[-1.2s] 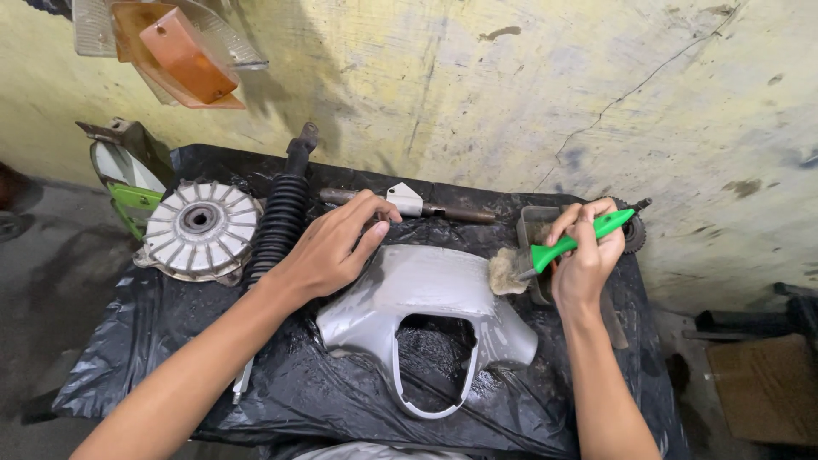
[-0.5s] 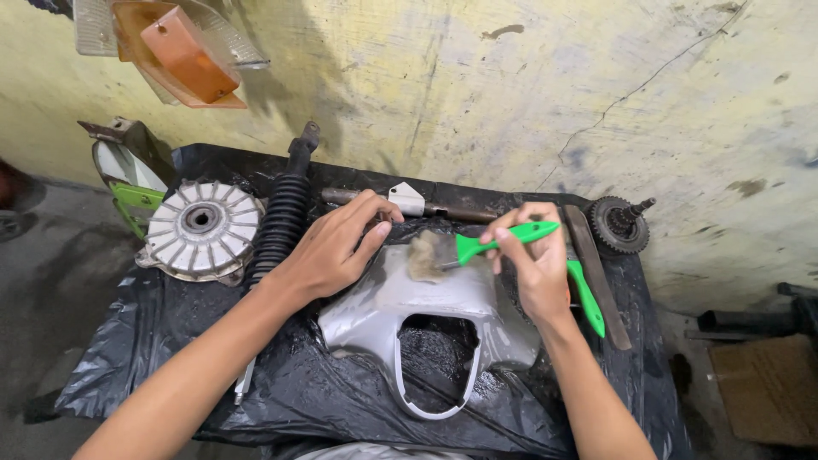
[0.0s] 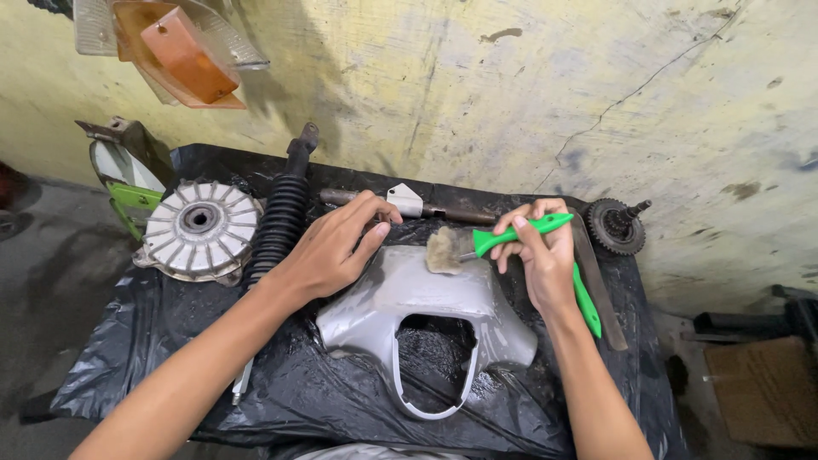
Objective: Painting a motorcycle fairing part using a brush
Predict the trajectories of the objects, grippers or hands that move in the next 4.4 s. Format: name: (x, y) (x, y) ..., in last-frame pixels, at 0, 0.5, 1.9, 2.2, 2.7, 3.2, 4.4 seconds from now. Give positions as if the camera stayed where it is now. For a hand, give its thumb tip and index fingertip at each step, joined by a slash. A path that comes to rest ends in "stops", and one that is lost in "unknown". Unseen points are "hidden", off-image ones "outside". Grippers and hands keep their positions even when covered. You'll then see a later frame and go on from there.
green-handled paintbrush: (496, 239) (511, 240) (458, 243) (529, 242) (507, 241) (471, 239) (476, 238)
right hand: (519, 218)/(535, 214) (543, 217)/(555, 214) (484, 231)/(499, 229) (559, 213)/(568, 215) (534, 215)/(546, 218) (495, 225)/(512, 223) (500, 222)/(514, 220)

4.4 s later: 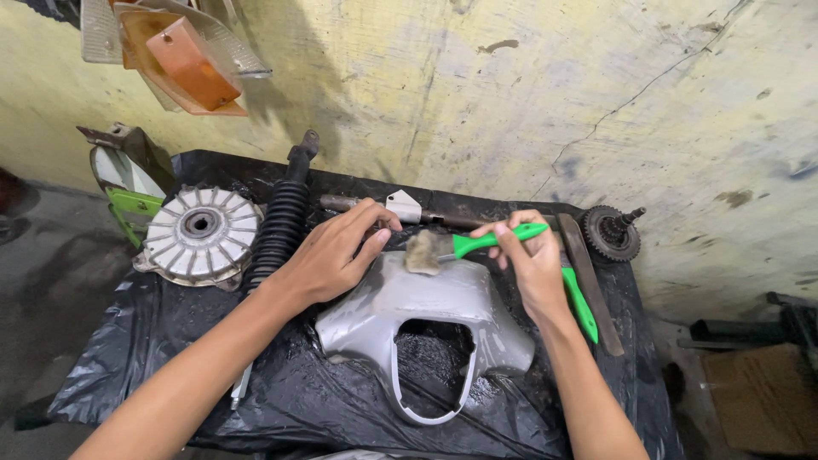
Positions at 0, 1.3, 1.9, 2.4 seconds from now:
green-handled paintbrush: (474, 243) (480, 241) (499, 243) (529, 253)
right hand: (497, 227)/(511, 225) (504, 224)/(516, 225) (521, 221)/(538, 222) (553, 223)/(567, 226)

